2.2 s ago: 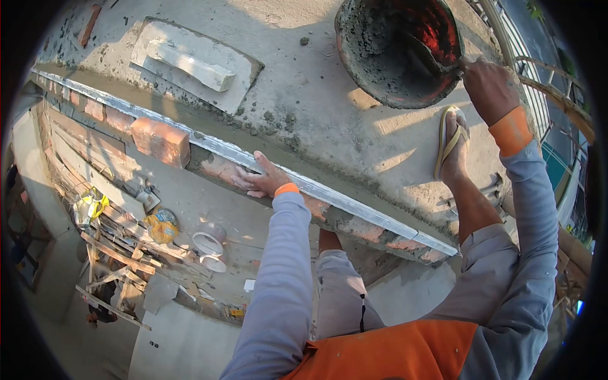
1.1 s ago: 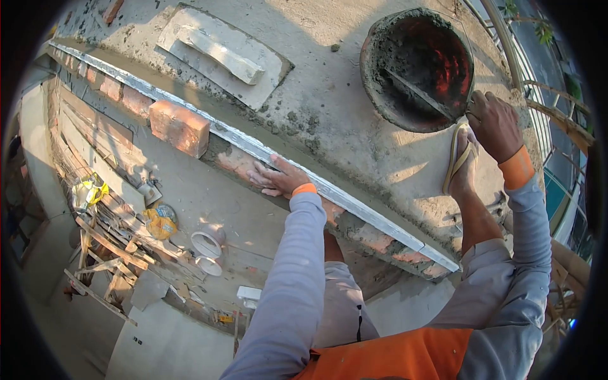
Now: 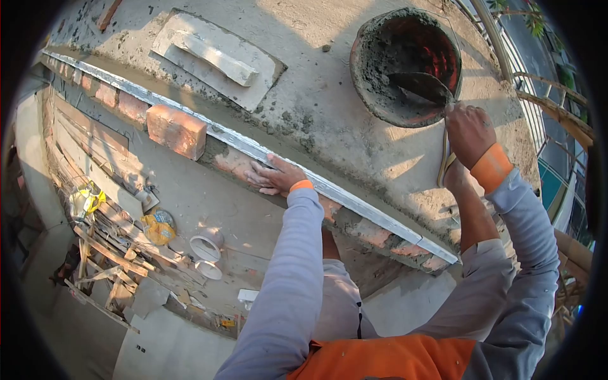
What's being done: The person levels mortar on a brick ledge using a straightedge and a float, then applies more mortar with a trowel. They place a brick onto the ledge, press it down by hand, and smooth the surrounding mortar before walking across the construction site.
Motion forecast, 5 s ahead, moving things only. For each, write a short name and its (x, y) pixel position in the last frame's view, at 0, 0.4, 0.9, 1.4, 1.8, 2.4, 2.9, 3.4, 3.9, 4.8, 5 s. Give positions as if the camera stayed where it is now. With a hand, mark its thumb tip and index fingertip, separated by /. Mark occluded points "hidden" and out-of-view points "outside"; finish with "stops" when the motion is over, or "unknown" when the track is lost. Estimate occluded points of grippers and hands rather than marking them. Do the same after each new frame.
steel trowel with pale wooden handle: (437, 93) (423, 109) (402, 139) (364, 188) (358, 190) (377, 197) (370, 178) (376, 197) (359, 183) (376, 200) (391, 217)
right hand: (455, 119)/(454, 116) (447, 132)/(448, 126) (425, 182)/(420, 162) (374, 217)/(373, 201) (372, 222)/(368, 203) (388, 227)/(390, 210) (390, 185)/(387, 175) (400, 202)/(391, 192) (384, 191)/(378, 184) (402, 207)/(401, 201) (415, 224)/(413, 218)

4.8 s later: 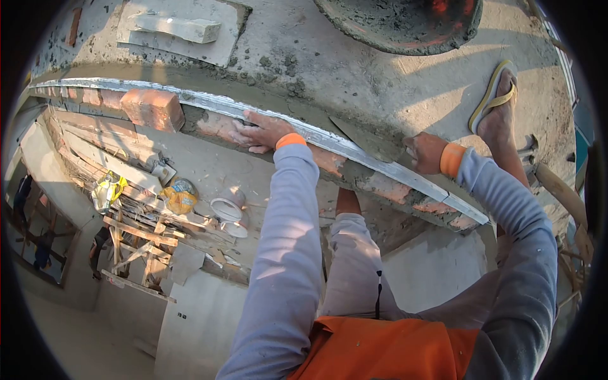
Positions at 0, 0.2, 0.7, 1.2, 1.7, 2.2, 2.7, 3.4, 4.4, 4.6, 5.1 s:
steel trowel with pale wooden handle: (388, 150) (408, 172) (419, 167) (393, 166) (385, 150) (353, 120) (413, 159) (384, 152) outside (452, 2) (452, 2)
rectangular plastering float: (179, 28) (179, 28) (179, 28) (179, 28) (179, 28) (179, 28) (179, 28) (179, 28) (179, 28) (179, 28) (156, 33)
right hand: (421, 160)/(419, 152) (437, 184)/(434, 175) (449, 177)/(447, 169) (435, 173)/(427, 162) (420, 153)/(415, 147) (379, 125)/(368, 117) (436, 162)/(435, 155) (416, 165)/(415, 156) (515, 59)/outside (226, 62)/(203, 40) (175, 59)/(156, 40)

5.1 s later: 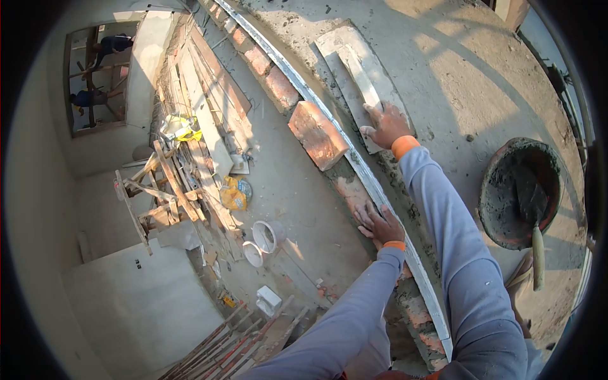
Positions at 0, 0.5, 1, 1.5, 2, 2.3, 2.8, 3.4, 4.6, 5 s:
rectangular plastering float: (362, 84) (389, 107) (407, 199) (426, 272) (396, 213) (424, 265) (409, 243) (364, 160) (403, 230) (385, 197)
left hand: (385, 206)/(367, 203) (384, 206)/(366, 202) (388, 206)/(368, 201) (383, 203)/(374, 188) stops
right hand: (374, 128)/(373, 99) (411, 138)/(412, 110) (441, 240)/(451, 219) (445, 292)/(450, 274) (422, 230)/(427, 214) (439, 271)/(447, 252) (433, 258)/(440, 240) (387, 166)/(392, 153) (424, 239)/(428, 222) (410, 210)/(415, 197)

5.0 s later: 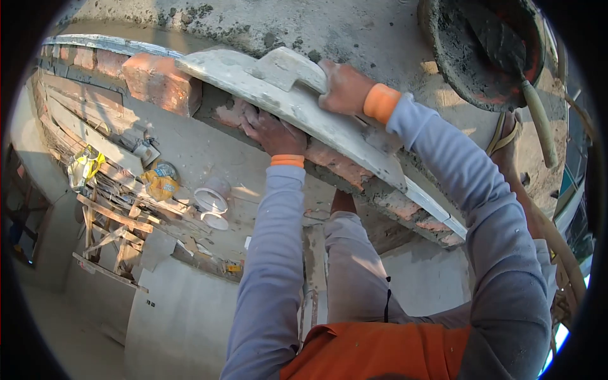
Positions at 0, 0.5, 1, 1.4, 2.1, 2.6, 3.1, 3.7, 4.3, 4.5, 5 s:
rectangular plastering float: (288, 97) (331, 122) (414, 178) (314, 105) (327, 65) (323, 1) stops
left hand: (288, 111)/(265, 101) (286, 113)/(262, 100) (286, 110)/(262, 97) (282, 108)/(256, 97) (282, 110)/(259, 98) (284, 110)/(259, 96) (279, 163)/(246, 150) (239, 275)/(234, 268) (253, 284)/(251, 278) (248, 282)/(247, 274) (188, 276)/(191, 273)
right hand: (328, 99)/(327, 78) (372, 131)/(364, 111) (436, 185)/(429, 166) (342, 110)/(338, 102) (370, 64)/(370, 42) (364, 134)/(364, 99) (421, 224)/(424, 200) outside outside (298, 366)/outside (152, 275)/(127, 262)

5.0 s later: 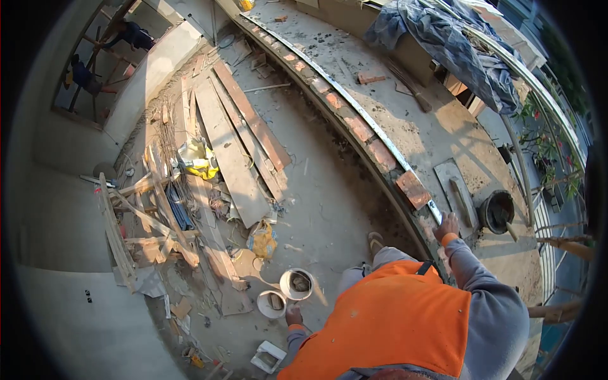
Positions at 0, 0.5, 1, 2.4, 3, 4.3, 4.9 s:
loose red brick: (412, 189) (412, 189) (413, 193) (433, 139) stops
long aluminium straightedge: (369, 120) (369, 120) (369, 120) (369, 120) (387, 157) (382, 153) (349, 117)
left hand: (299, 306)/(296, 308) (271, 265)/(268, 265) (268, 183)/(265, 181) (371, 122)/(380, 117) (369, 123)/(376, 120) (367, 119)/(377, 111) (339, 90)/(334, 94)
right hand: (435, 229)/(444, 214) (408, 213)/(425, 213) (425, 190)/(417, 209) (404, 163)/(411, 163) (416, 168)/(413, 177) (415, 180)/(413, 186) (410, 180)/(407, 183)

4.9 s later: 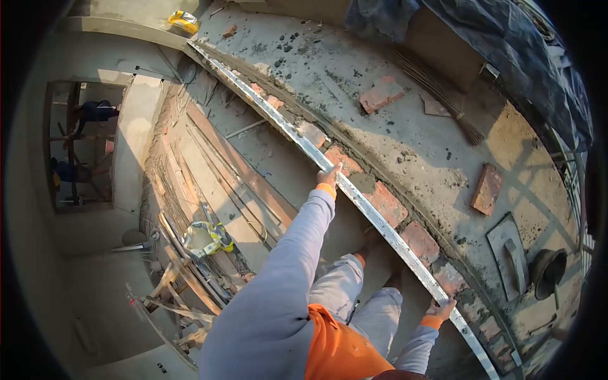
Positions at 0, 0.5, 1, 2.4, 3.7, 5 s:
long aluminium straightedge: (366, 207) (373, 236) (360, 202) (426, 167) (271, 301) (271, 301)
left hand: (338, 162)/(333, 164) (346, 189)/(335, 188) (370, 200)/(360, 198) (337, 267)/(329, 256) (277, 338)/(324, 333) (388, 349)/(386, 334)
right hand: (454, 296)/(450, 296) (461, 323)/(455, 321) (481, 338)/(475, 336) (494, 241)/(487, 244) outside/(302, 364) outside

